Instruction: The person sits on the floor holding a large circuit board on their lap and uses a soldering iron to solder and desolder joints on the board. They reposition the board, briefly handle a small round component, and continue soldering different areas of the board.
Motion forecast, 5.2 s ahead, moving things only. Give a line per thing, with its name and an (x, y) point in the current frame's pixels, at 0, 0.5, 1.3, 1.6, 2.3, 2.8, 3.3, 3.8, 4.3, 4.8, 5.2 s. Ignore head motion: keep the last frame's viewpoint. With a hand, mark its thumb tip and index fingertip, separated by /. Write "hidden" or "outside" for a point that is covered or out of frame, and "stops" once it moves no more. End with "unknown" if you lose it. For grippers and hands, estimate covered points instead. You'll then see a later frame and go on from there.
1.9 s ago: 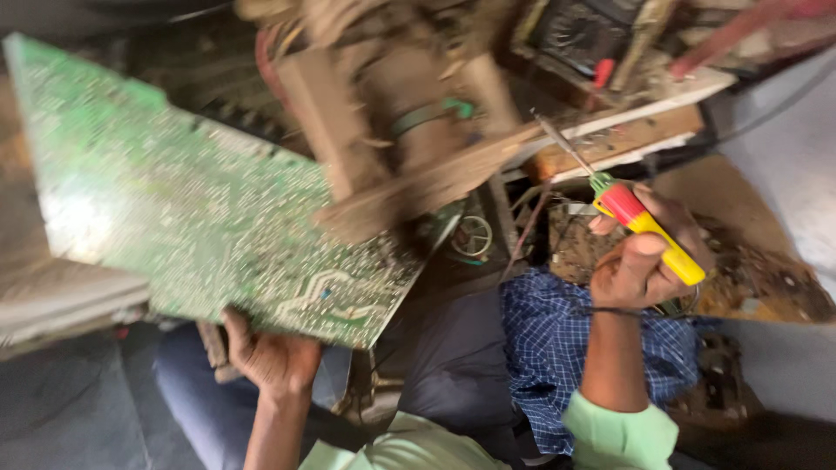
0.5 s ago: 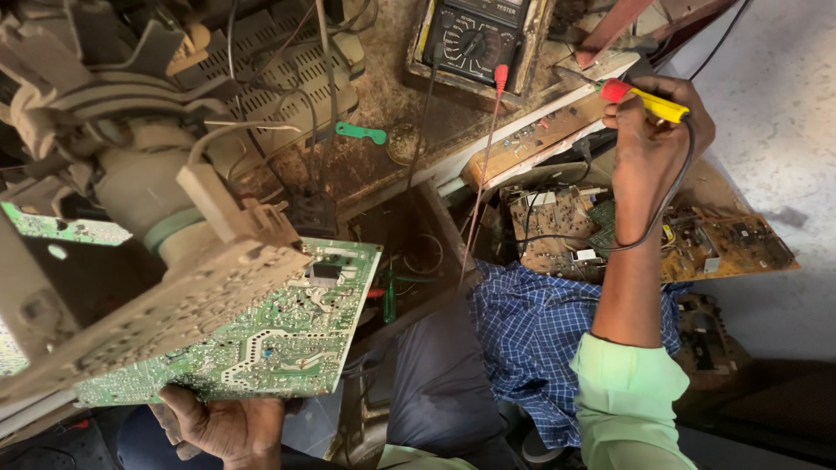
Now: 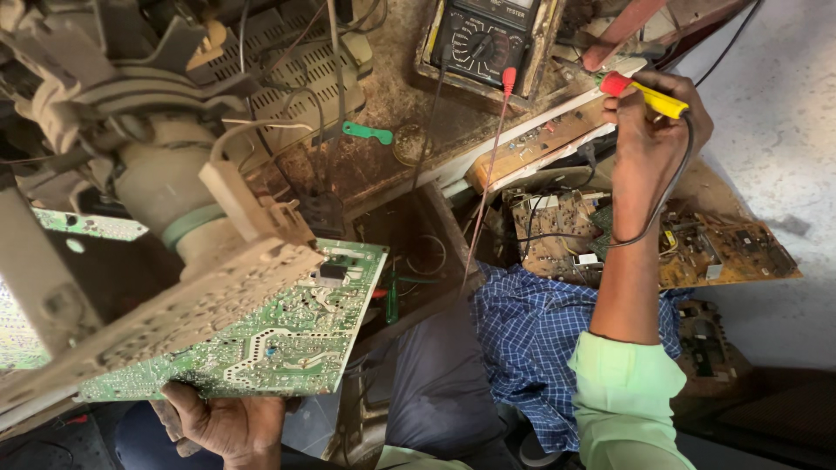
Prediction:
large green circuit board: (229, 337) (232, 339) (213, 253) (180, 272) (145, 280) (152, 279) (160, 273) (157, 277) (161, 274) stops
yellow and red soldering iron: (619, 86) (615, 84) (443, 284) (360, 382) (300, 390) (291, 409) (295, 410) (290, 402) (286, 405) (284, 406) (281, 409)
left hand: (164, 390)/(188, 333) (162, 387)/(185, 330) (184, 376)/(211, 328) (164, 382)/(189, 335) (141, 398)/(186, 336) (144, 395)/(187, 334) (149, 389)/(194, 330) (144, 394)/(192, 330) (151, 389)/(201, 330) stops
right hand: (629, 85)/(638, 76) (626, 84)/(634, 73) (568, 278)/(573, 254) (378, 400)/(379, 363) (307, 407)/(317, 370) (301, 432)/(306, 391) (302, 431)/(308, 390) (295, 424)/(304, 380) (290, 429)/(303, 383) (289, 429)/(300, 384) (285, 434)/(296, 385)

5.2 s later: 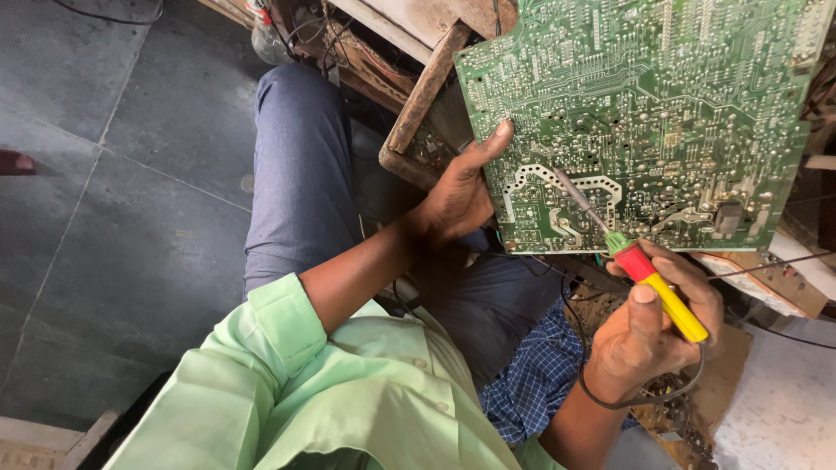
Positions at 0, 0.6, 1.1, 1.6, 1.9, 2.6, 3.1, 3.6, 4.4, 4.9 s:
large green circuit board: (649, 84) (648, 84) (648, 83) (648, 84) (649, 83) (650, 82) (649, 83) (640, 98) stops
yellow and red soldering iron: (635, 261) (634, 259) (631, 263) (636, 259) (635, 256) (639, 255) (642, 254) (686, 206) (695, 205) (691, 211)
right hand: (647, 283)/(664, 261) (647, 281)/(662, 262) (645, 285)/(658, 265) (646, 281)/(662, 263) (649, 279)/(662, 260) (653, 276)/(665, 259) (661, 273)/(672, 255) (720, 231)/(724, 214) (729, 228)/(736, 216) (723, 232)/(729, 227)

